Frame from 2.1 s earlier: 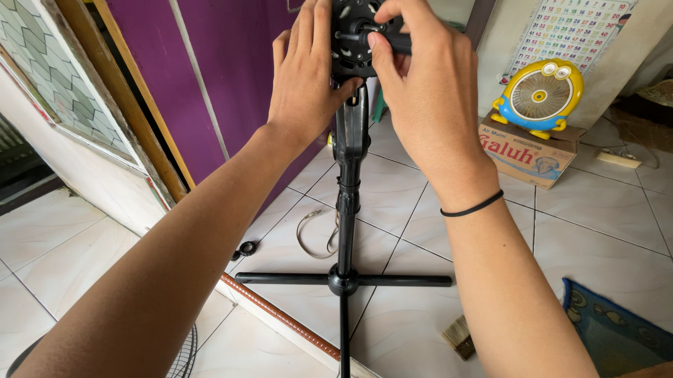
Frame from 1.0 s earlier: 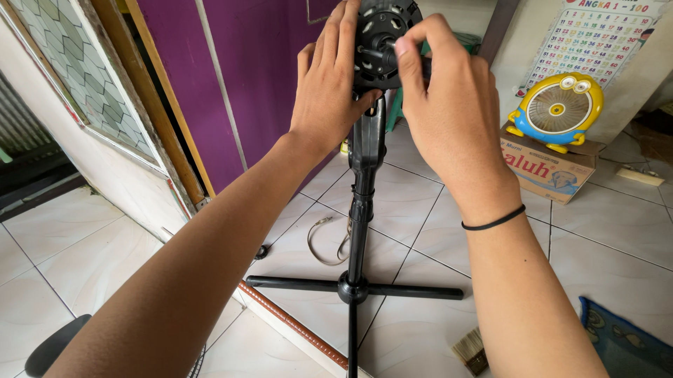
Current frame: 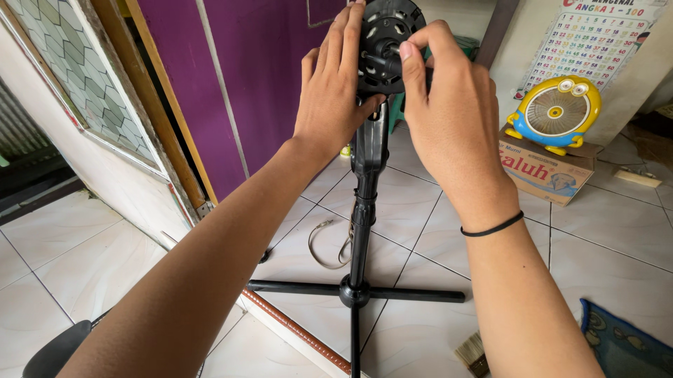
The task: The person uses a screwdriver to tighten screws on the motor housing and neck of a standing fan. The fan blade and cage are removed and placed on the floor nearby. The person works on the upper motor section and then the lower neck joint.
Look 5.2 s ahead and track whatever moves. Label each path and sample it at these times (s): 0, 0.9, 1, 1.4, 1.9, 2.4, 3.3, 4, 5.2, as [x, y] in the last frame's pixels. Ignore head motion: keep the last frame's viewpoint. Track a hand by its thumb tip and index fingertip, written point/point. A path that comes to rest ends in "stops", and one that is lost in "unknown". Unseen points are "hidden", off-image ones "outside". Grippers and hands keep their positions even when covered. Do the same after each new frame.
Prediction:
black-handled screwdriver: [395, 66] [413, 74] [407, 68] [403, 67] [413, 70] [385, 67] [402, 66] [417, 66] [428, 65]
right hand: [402, 48]/[412, 45] [393, 53]/[401, 48] [392, 59]/[400, 47] [394, 67]/[407, 47] [392, 58]/[401, 48] [391, 64]/[400, 58] [407, 52]/[415, 49] [428, 54]/[434, 55] [431, 53]/[438, 43]

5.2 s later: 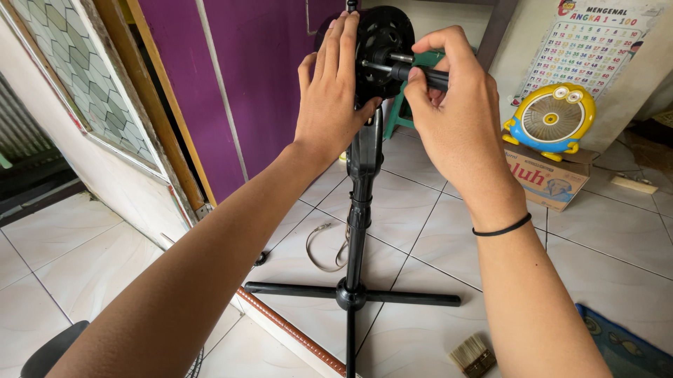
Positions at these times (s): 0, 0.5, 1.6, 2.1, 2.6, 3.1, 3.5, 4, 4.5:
black-handled screwdriver: [412, 73] [405, 70] [403, 80] [403, 79] [437, 77] [413, 78] [405, 74] [416, 69] [409, 74]
left hand: [374, 103]/[351, 17] [373, 102]/[352, 16] [370, 104]/[349, 18] [370, 101]/[352, 33] [373, 94]/[357, 60] [374, 95]/[358, 61] [371, 96]/[356, 52] [370, 97]/[354, 34] [370, 99]/[351, 23]
right hand: [414, 62]/[421, 53] [415, 60]/[419, 49] [410, 60]/[413, 59] [418, 70]/[419, 65] [422, 73]/[430, 89] [432, 75]/[431, 76] [413, 66]/[429, 79] [411, 68]/[427, 68] [403, 77]/[411, 58]

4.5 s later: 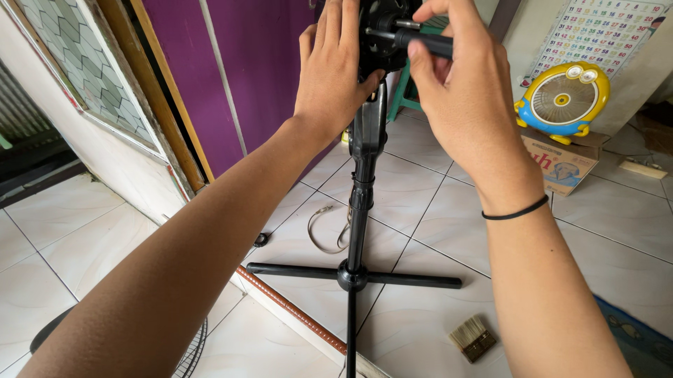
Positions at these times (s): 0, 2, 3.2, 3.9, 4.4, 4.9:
black-handled screwdriver: [419, 41] [400, 48] [402, 45] [393, 53] [401, 51] [405, 54]
left hand: [374, 74]/outside [378, 75]/[368, 24] [380, 75]/[368, 34] [380, 77]/[370, 22] [379, 77]/[366, 14] [380, 77]/[368, 2]
right hand: [411, 44]/[421, 23] [414, 43]/[411, 40] [410, 43]/[431, 52] [402, 40]/[402, 40] [408, 52]/[410, 39] [401, 63]/[403, 44]

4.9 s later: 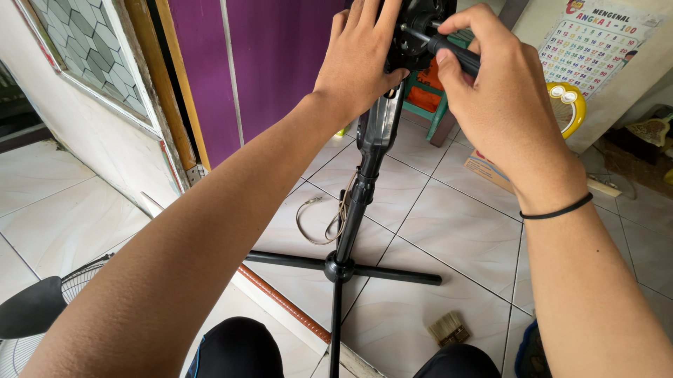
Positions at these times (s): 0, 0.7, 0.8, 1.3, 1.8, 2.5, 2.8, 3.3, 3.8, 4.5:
black-handled screwdriver: [446, 47] [446, 45] [450, 46] [423, 43] [436, 38] [447, 36] [449, 50] [429, 44] [431, 47] [440, 41]
right hand: [441, 55]/[443, 37] [447, 44]/[445, 8] [441, 56]/[444, 14] [424, 58]/[419, 20] [450, 47]/[462, 7] [458, 20]/[466, 21] [446, 64]/[453, 39] [440, 54]/[419, 25] [437, 54]/[412, 27] [448, 53]/[422, 28]

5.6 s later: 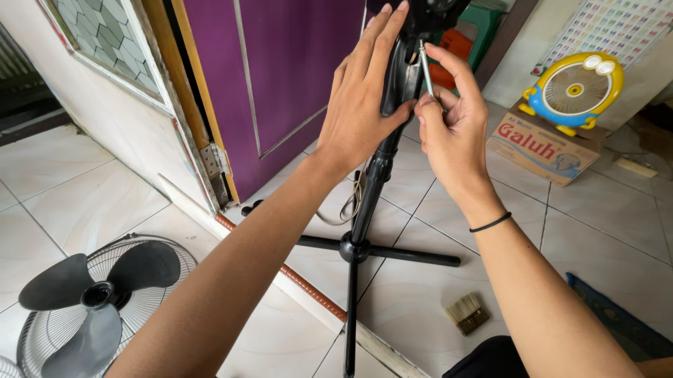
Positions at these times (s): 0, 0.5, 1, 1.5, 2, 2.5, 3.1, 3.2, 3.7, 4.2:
black-handled screwdriver: [428, 80] [384, 138] [327, 189] [278, 235] [245, 219] [233, 212] [235, 213] [234, 212] [238, 209] [252, 203]
left hand: [414, 108]/[398, 12] [365, 159]/[349, 93] [305, 190]/[290, 143] [238, 216]/[230, 189] [210, 220]/[197, 203] [215, 223]/[203, 209] [220, 224]/[209, 211] [221, 224]/[209, 211] [222, 220]/[211, 208] [232, 215]/[223, 198]
right hand: [423, 103]/[430, 46] [379, 156]/[380, 112] [325, 200]/[320, 169] [275, 243]/[267, 219] [241, 223]/[231, 208] [233, 216]/[225, 205] [234, 217]/[226, 206] [231, 217]/[224, 205] [236, 214]/[230, 201] [252, 208]/[245, 193]

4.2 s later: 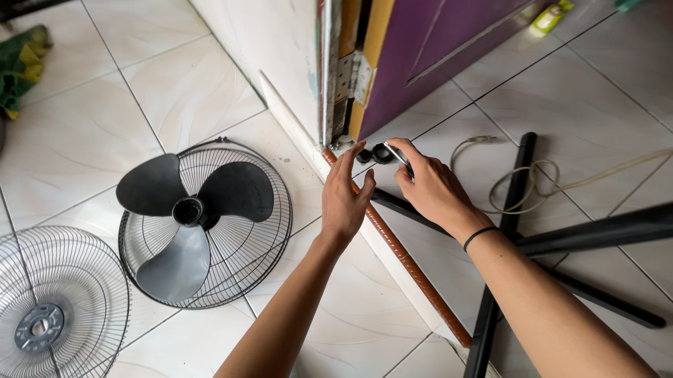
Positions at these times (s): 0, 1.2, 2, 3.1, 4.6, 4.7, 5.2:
black-handled screwdriver: [404, 163] outside outside outside outside outside outside
black standing fan: [610, 231] [610, 231] outside outside outside outside outside
left hand: [371, 173]/[362, 143] outside outside outside outside outside outside
right hand: [403, 172]/[394, 143] outside outside outside outside outside outside

